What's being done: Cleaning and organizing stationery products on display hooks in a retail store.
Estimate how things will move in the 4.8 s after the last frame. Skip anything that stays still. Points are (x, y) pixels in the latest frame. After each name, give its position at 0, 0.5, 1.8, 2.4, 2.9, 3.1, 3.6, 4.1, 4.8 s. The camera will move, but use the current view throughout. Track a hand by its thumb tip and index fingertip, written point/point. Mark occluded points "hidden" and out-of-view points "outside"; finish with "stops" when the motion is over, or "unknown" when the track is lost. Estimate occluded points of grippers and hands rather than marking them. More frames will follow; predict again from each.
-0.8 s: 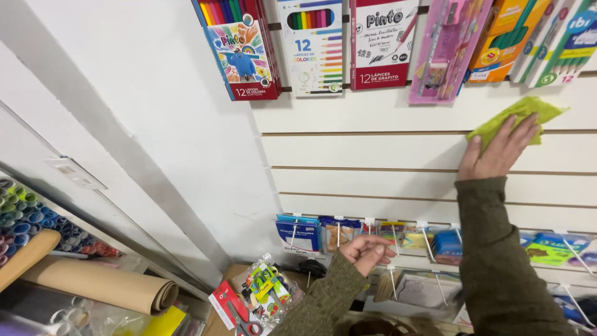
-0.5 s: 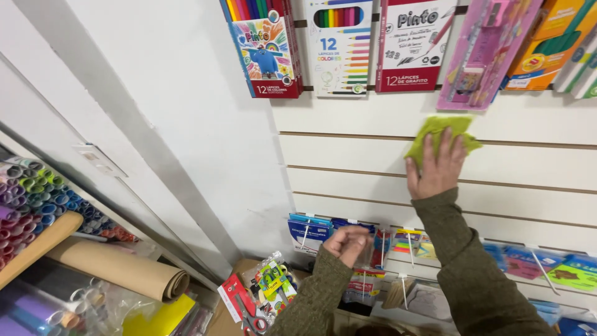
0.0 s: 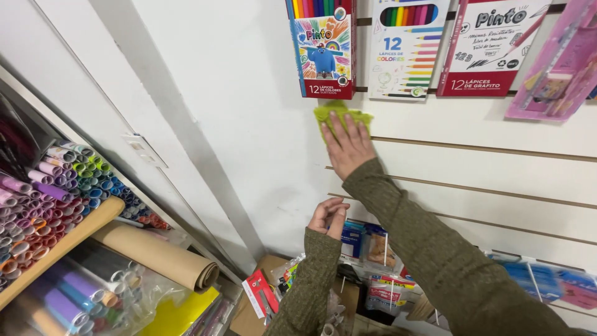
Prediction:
lime green cleaning cloth: (341, 119) (444, 151) (462, 218) (359, 196) (418, 197) (495, 208) outside outside outside
left hand: (343, 208)/(342, 198) (331, 221)/(333, 213) (335, 244)/(338, 241) (322, 252)/(324, 249) (341, 262)/(344, 259) (375, 268)/(378, 265) (536, 296)/(535, 289) outside outside
right hand: (331, 141)/(325, 121) (422, 177)/(411, 158) (457, 226)/(456, 221) (358, 200)/(358, 204) (411, 202)/(412, 205) (488, 213)/(485, 215) outside outside outside

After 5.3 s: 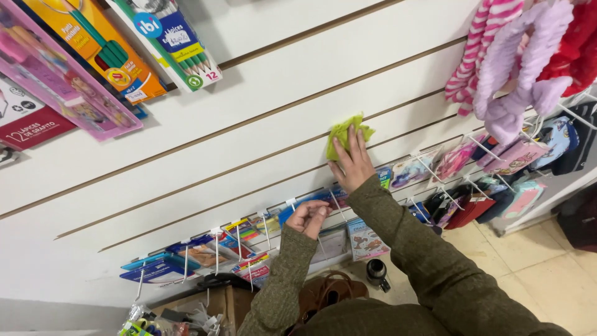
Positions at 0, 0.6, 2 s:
lime green cleaning cloth: (348, 136) (361, 155) (252, 189)
left hand: (326, 207)/(327, 203) (336, 210)/(336, 204) (228, 263)/(230, 257)
right hand: (334, 158)/(340, 132) (352, 167)/(366, 141) (254, 190)/(252, 186)

